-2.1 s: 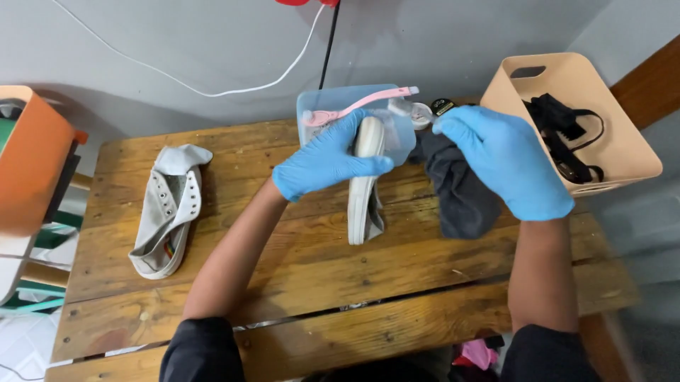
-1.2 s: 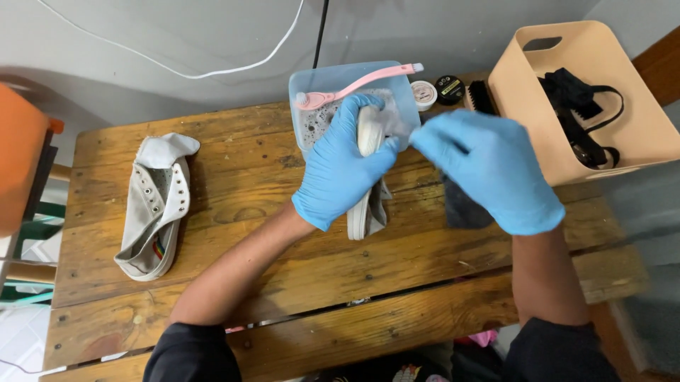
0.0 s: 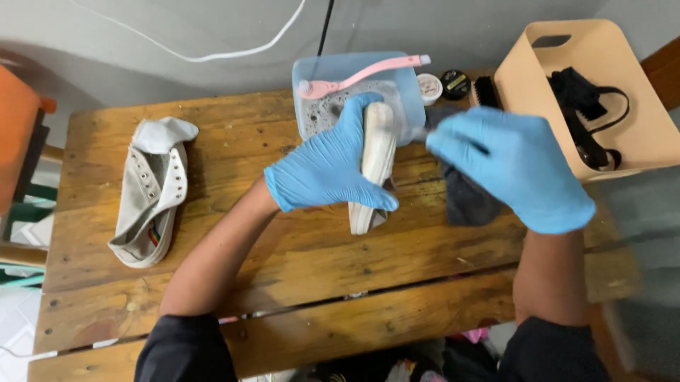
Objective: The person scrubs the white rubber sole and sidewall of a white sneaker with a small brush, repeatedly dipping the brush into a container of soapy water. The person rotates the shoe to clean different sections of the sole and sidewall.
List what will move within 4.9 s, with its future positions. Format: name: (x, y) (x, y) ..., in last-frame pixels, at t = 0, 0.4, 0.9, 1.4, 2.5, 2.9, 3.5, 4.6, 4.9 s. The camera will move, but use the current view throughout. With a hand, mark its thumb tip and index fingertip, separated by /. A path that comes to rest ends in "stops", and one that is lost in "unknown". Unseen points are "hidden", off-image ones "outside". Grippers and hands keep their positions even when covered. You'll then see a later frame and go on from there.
clear gray toothbrush: (416, 134) (411, 142) (402, 159) (395, 175) (408, 144) (418, 131) (420, 126) (406, 149) (409, 145)
left hand: (400, 205)/(381, 108) (394, 213)/(380, 87) (394, 201)/(371, 80) (397, 203)/(370, 84) (400, 199)/(381, 94) (399, 180)/(390, 113) (401, 182)/(385, 122) (390, 207)/(372, 84) (394, 204)/(371, 80)
right hand: (434, 142)/(434, 134) (432, 151)/(434, 146) (421, 161)/(425, 166) (414, 175)/(414, 178) (425, 152)/(431, 162) (435, 140)/(446, 146) (439, 134)/(444, 144) (423, 153)/(423, 145) (425, 151)/(424, 147)

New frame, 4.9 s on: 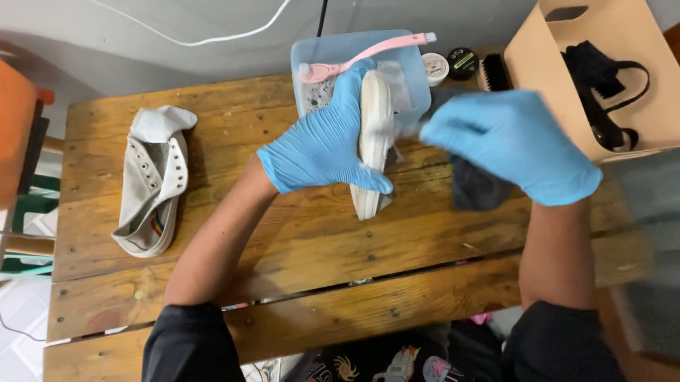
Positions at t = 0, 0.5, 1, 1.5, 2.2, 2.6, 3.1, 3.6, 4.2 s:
white sneaker with rainbow: (373, 146) (375, 144) (376, 148) (375, 145) (376, 145) (383, 146) (389, 160) (382, 143) (366, 169)
clear gray toothbrush: (410, 128) (399, 158) (395, 164) (408, 136) (416, 110) (416, 123) (433, 102) (423, 102) (424, 112)
left hand: (395, 190)/(371, 59) (397, 194)/(382, 74) (394, 196)/(380, 83) (393, 189)/(373, 62) (399, 183)/(381, 58) (402, 188)/(387, 70) (407, 201)/(393, 107) (375, 142)/(385, 87) (395, 157)/(387, 114)
right hand: (428, 135)/(426, 130) (420, 157)/(413, 157) (415, 163)/(428, 172) (426, 135)/(423, 134) (432, 116)/(433, 109) (432, 133)/(439, 132) (461, 114)/(470, 127) (448, 125)/(452, 122) (444, 109)/(459, 121)

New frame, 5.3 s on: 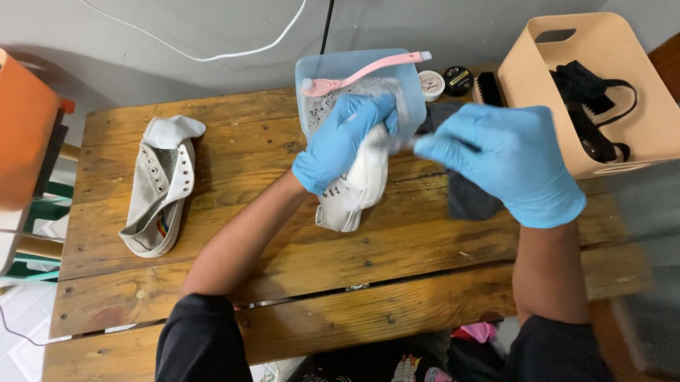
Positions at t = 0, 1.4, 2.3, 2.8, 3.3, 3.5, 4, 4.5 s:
white sneaker with rainbow: (359, 178) (360, 177) (351, 163) (356, 177) (363, 182) (360, 181) (360, 182) (353, 175)
clear gray toothbrush: (407, 143) (410, 153) (388, 174) (402, 137) (414, 132) (414, 135) (412, 139) (406, 141)
left hand: (388, 96)/(391, 134) (386, 88)/(375, 125) (368, 65)/(378, 114) (394, 94)/(380, 137) (387, 99)/(409, 127) (387, 95)/(412, 115) (391, 102)/(394, 137) (379, 90)/(381, 132)
right hand: (414, 146)/(435, 142) (425, 155)/(434, 152) (403, 173)/(415, 167) (416, 133)/(426, 145) (432, 132)/(455, 145) (430, 135)/(448, 144) (425, 145)/(430, 146) (418, 143)/(431, 145)

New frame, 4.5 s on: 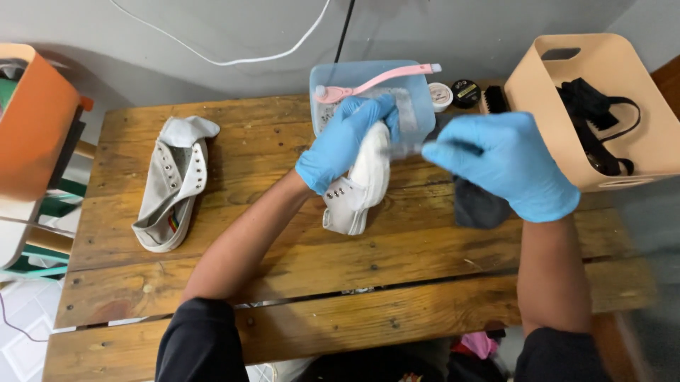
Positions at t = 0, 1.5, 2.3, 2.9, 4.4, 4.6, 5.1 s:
clear gray toothbrush: (412, 150) (406, 157) (391, 167) (404, 151) (446, 109) (420, 120) (412, 136)
left hand: (388, 99)/(389, 140) (383, 99)/(406, 110) (372, 78)/(375, 121) (371, 81)/(361, 123) (391, 46)/(386, 124) (387, 51)/(431, 63) (388, 48)/(389, 120)
right hand: (424, 152)/(436, 155) (416, 156)/(424, 153) (403, 166)/(409, 164) (416, 153)/(426, 146) (473, 114)/(474, 104) (442, 124)/(443, 116) (431, 133)/(434, 133)

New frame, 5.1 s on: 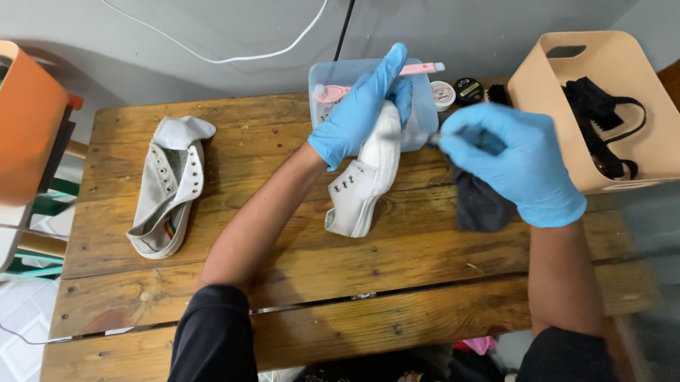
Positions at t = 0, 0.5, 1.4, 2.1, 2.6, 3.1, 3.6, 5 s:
clear gray toothbrush: (423, 138) (421, 133) (408, 164) (413, 152) (414, 145) (410, 154) (409, 162) (405, 156)
left hand: (400, 46)/(399, 121) (398, 48)/(395, 120) (397, 46)/(391, 112) (392, 46)/(430, 77) (394, 46)/(432, 75) (389, 38)/(390, 110) stops
right hand: (443, 135)/(446, 135) (443, 132)/(449, 132) (426, 154)/(431, 158) (431, 150)/(446, 145) (429, 144)/(441, 139) (430, 144)/(439, 148) (426, 152)/(432, 151) (423, 151)/(436, 146)

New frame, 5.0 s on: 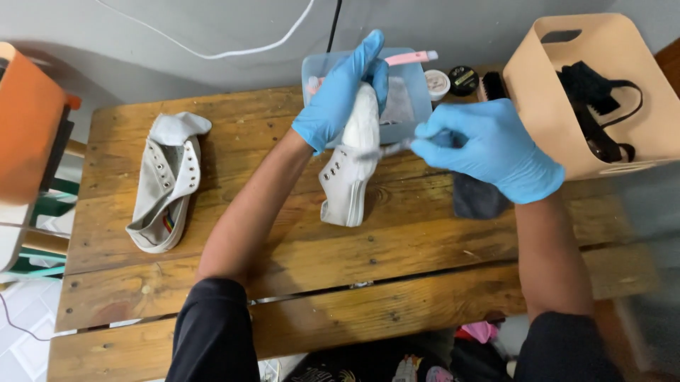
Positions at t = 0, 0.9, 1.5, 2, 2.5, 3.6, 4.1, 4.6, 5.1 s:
white sneaker with rainbow: (353, 159) (352, 159) (354, 161) (354, 160) (361, 162) (375, 161) stops
clear gray toothbrush: (395, 147) (406, 135) (408, 127) (408, 137) (412, 147) (427, 116) (426, 125) (422, 127) (412, 135)
left hand: (377, 31)/(381, 103) (376, 31)/(378, 97) (379, 36)/(380, 101) (379, 31)/(378, 101) (391, 37)/(391, 105) (393, 61)/(422, 72) (403, 76)/(427, 65) (411, 82)/(354, 114) (401, 80)/(392, 121)
right hand: (414, 142)/(426, 136) (423, 128)/(436, 130) (427, 123)/(440, 123) (423, 130)/(435, 137) (430, 142)/(444, 136) (453, 114)/(463, 113) (451, 121)/(465, 117) (442, 119)/(454, 121) (423, 129)/(439, 131)

